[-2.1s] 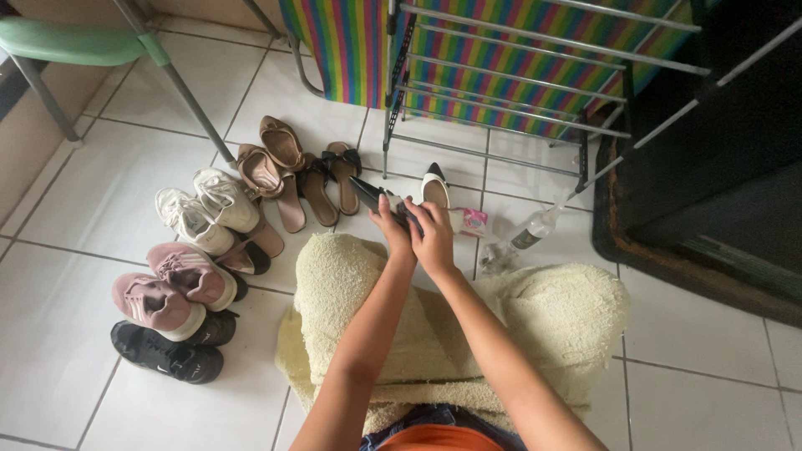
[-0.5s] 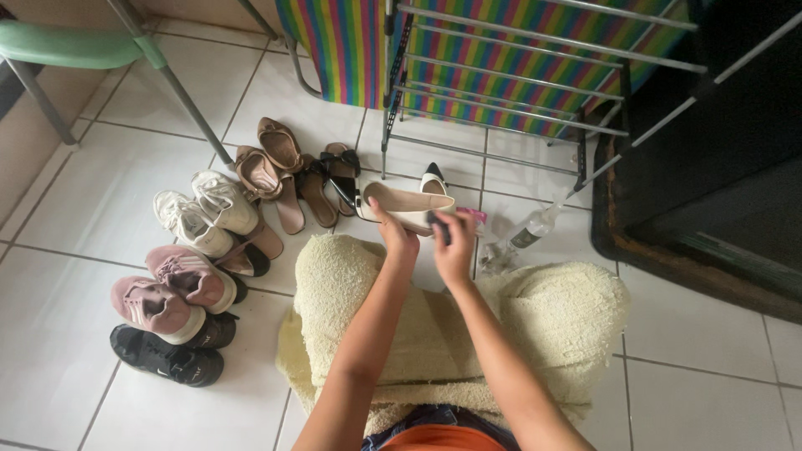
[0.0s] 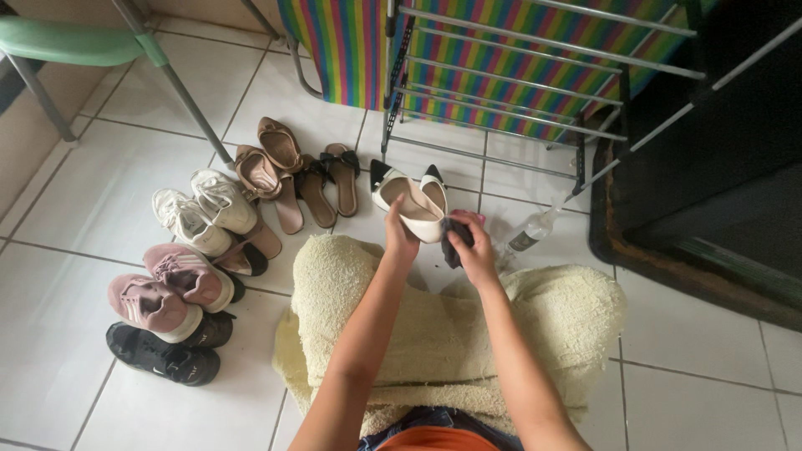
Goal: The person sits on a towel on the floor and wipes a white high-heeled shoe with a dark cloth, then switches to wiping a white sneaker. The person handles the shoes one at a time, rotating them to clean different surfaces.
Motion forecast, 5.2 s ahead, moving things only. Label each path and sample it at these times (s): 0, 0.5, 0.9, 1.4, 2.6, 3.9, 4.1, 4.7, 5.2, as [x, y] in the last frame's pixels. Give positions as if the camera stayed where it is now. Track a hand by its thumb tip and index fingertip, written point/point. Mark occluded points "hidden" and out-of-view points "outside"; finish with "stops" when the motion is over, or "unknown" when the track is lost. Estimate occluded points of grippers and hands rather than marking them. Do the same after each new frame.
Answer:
white wedge shoe with black pointed toe: [407, 203] [429, 201] [433, 205] [421, 197] [425, 213] [425, 215] [434, 221] [451, 234] [454, 235]
dark gray cloth: [455, 239] [451, 231] [458, 205] [425, 260] [447, 209] [497, 182] [489, 191] [479, 202] [481, 195]
left hand: [399, 197]/[410, 190] [425, 208]/[436, 210] [429, 211]/[436, 210] [416, 203]/[421, 203] [422, 211]/[438, 196] [431, 190]/[450, 198] [446, 202]/[462, 206] [454, 237]/[454, 213] [461, 243]/[456, 204]
right hand: [448, 233]/[449, 221] [445, 225]/[448, 213] [454, 201]/[458, 190] [419, 260]/[414, 250] [444, 212]/[450, 197] [493, 181]/[496, 171] [498, 187]/[479, 183] [488, 195]/[484, 190] [479, 197]/[479, 179]

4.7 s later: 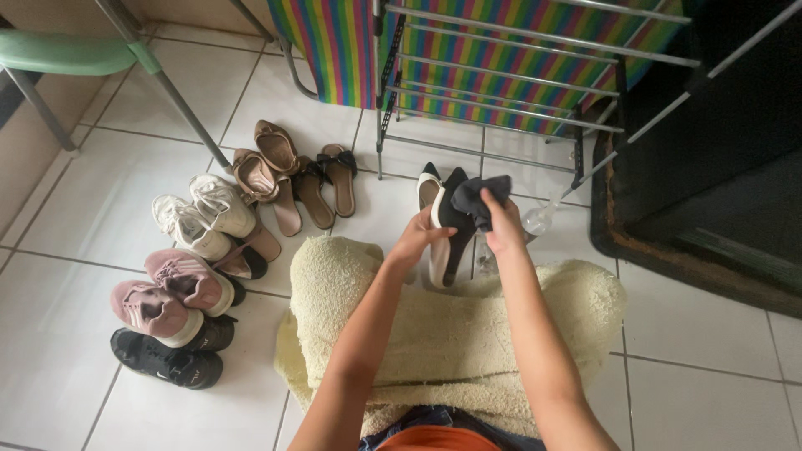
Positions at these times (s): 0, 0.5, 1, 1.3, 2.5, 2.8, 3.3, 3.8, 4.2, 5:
white wedge shoe with black pointed toe: [451, 229] [454, 231] [438, 222] [440, 226] [438, 227] [436, 223] [435, 224] [440, 227] [436, 225] [431, 221]
dark gray cloth: [479, 197] [480, 189] [448, 197] [457, 186] [461, 204] [455, 201] [442, 197] [450, 183] [453, 207] [449, 197]
left hand: [453, 232]/[453, 208] [460, 238]/[455, 199] [444, 223]/[439, 187] [448, 232]/[444, 194] [445, 225]/[439, 192] [443, 223]/[438, 189] [440, 224]/[437, 192] [448, 228]/[443, 195] [440, 217]/[438, 195] [434, 214]/[430, 193]
right hand: [488, 189]/[484, 185] [478, 191]/[478, 173] [456, 224]/[440, 202] [472, 201]/[456, 174] [477, 228]/[458, 200] [469, 223]/[453, 194] [454, 212]/[436, 193] [469, 206]/[449, 176] [467, 228]/[448, 206] [466, 219]/[448, 188]

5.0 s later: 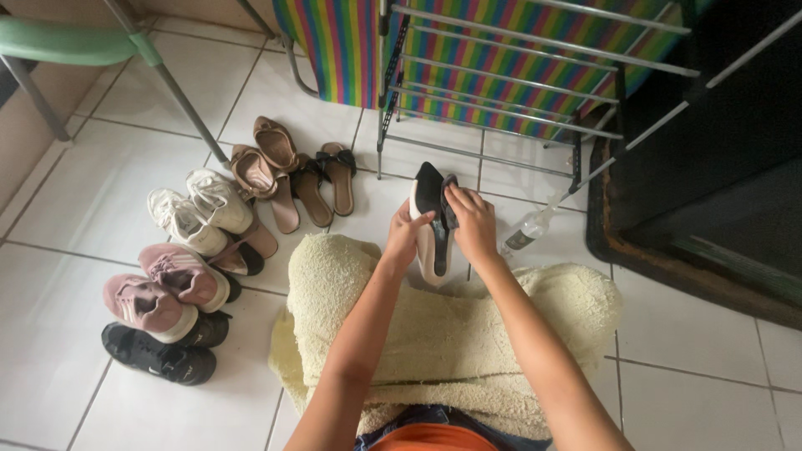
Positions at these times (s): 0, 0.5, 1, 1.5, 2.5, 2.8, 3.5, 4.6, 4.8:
white wedge shoe with black pointed toe: [430, 223] [423, 219] [423, 222] [421, 224] [416, 220] [410, 218] [415, 222] [424, 230] [425, 229]
dark gray cloth: [449, 199] [439, 225] [430, 202] [427, 211] [435, 256] [441, 259] [437, 247] [440, 242] [446, 223]
left hand: [433, 216]/[430, 195] [419, 200]/[420, 192] [407, 195]/[422, 194] [406, 198]/[418, 199] [392, 195]/[402, 196] [383, 194]/[392, 196] [388, 197]/[398, 195] [401, 202]/[411, 202] [405, 203]/[414, 204]
right hand: [465, 221]/[448, 190] [458, 243]/[436, 220] [444, 225]/[426, 200] [440, 234]/[422, 210] [458, 279]/[429, 250] [463, 279]/[438, 259] [457, 266]/[429, 244] [463, 253]/[431, 239] [468, 235]/[433, 222]

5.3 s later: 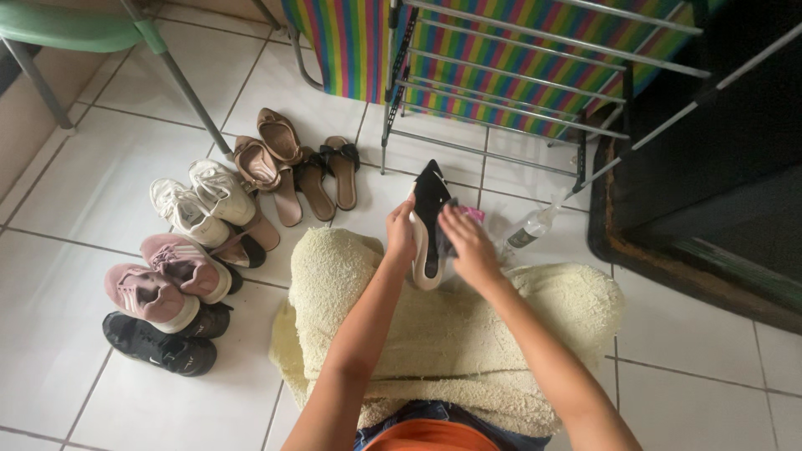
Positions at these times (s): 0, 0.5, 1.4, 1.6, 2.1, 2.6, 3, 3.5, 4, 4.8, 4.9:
white wedge shoe with black pointed toe: [427, 228] [425, 225] [434, 229] [436, 229] [440, 237] [446, 236] [451, 237] [454, 230] [444, 222] [438, 233] [438, 234]
dark gray cloth: [451, 219] [447, 223] [447, 219] [454, 212] [456, 202] [465, 202] [487, 197] [486, 203] [485, 201] [475, 215] [474, 214]
left hand: [409, 199]/[417, 198] [412, 196]/[420, 206] [426, 199]/[435, 205] [433, 204]/[439, 206] [447, 215]/[441, 207] [454, 220]/[444, 216] [459, 229]/[453, 211] [459, 229]/[462, 217] [446, 210]/[433, 212] [434, 210]/[442, 218] [434, 204]/[439, 216]
right hand: [460, 241]/[437, 215] [464, 243]/[435, 213] [456, 240]/[434, 212] [464, 223]/[442, 193] [466, 217]/[446, 191] [478, 216]/[457, 190] [495, 206]/[479, 181] [478, 200]/[474, 185] [491, 189]/[488, 179] [473, 215]/[471, 199] [474, 214]/[472, 198]

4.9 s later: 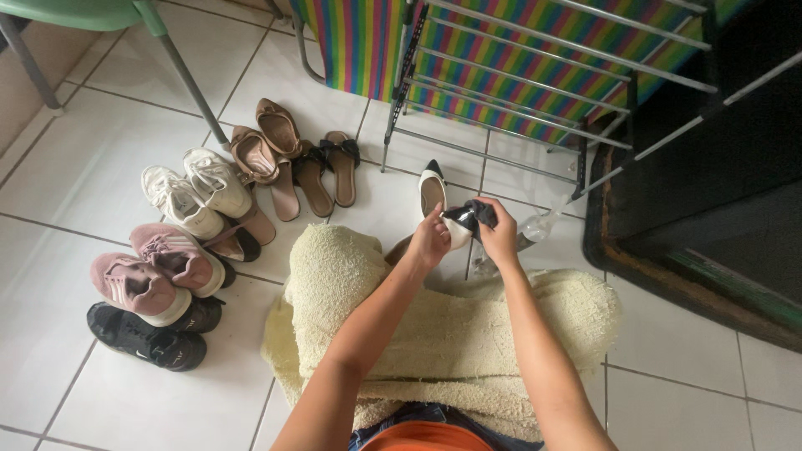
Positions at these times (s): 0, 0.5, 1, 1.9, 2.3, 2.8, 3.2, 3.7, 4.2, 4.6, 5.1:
white wedge shoe with black pointed toe: [441, 234] [434, 232] [424, 216] [425, 228] [421, 229] [418, 234] [426, 230] [422, 230] [428, 222] [423, 221] [416, 227]
dark gray cloth: [480, 215] [490, 219] [524, 204] [489, 205] [487, 197] [475, 212] [492, 205] [472, 207] [480, 201] [507, 198] [475, 214]
left hand: [439, 203]/[443, 215] [436, 202]/[447, 219] [435, 191]/[458, 189] [436, 206]/[460, 202] [446, 211]/[462, 206] [442, 215]/[463, 212] [426, 206]/[453, 205] [424, 202]/[454, 203] [415, 196]/[447, 198] [426, 201]/[448, 194] [430, 208]/[453, 202]
right hand: [480, 215]/[479, 200] [486, 217]/[487, 203] [533, 202]/[535, 192] [492, 213]/[488, 189] [487, 203]/[486, 182] [479, 223]/[468, 194] [497, 215]/[496, 189] [478, 223]/[464, 194] [487, 220]/[479, 188] [511, 213]/[525, 180] [488, 224]/[476, 199]

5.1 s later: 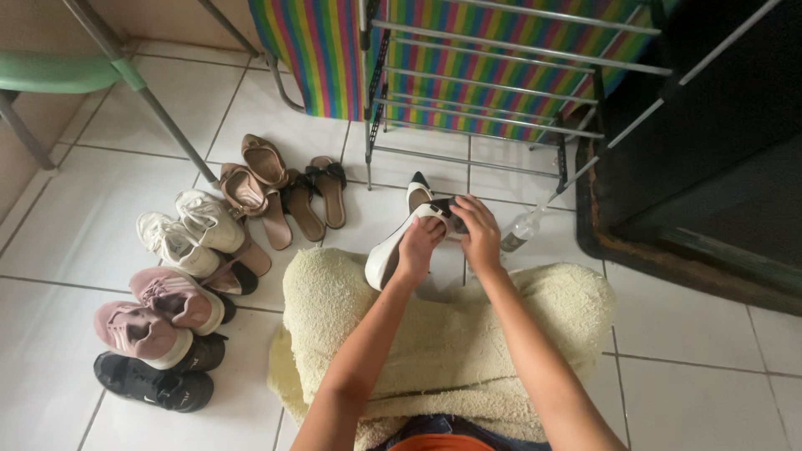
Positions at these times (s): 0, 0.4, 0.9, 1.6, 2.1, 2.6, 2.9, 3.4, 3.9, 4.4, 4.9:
white wedge shoe with black pointed toe: [403, 239] [402, 214] [426, 217] [427, 215] [441, 223] [437, 225] [431, 217] [445, 213] [430, 237] [424, 238] [431, 243]
dark gray cloth: [456, 220] [495, 223] [489, 221] [442, 232] [453, 199] [449, 218] [455, 238] [469, 214] [446, 230] [434, 239] [449, 191]
left hand: [414, 219]/[437, 211] [432, 218]/[430, 214] [450, 259]/[441, 232] [451, 260]/[449, 234] [455, 276]/[448, 254] [453, 280]/[449, 257] [451, 267]/[447, 241] [456, 271]/[460, 251] [429, 216]/[430, 195] [411, 211]/[424, 195] [411, 206]/[435, 193]
right hand: [470, 229]/[455, 206] [498, 220]/[497, 202] [497, 210]/[504, 205] [448, 240]/[442, 220] [456, 204]/[454, 188] [452, 223]/[450, 207] [457, 231]/[455, 218] [459, 217]/[470, 197] [440, 232]/[450, 210] [429, 245]/[437, 217] [444, 195]/[447, 175]

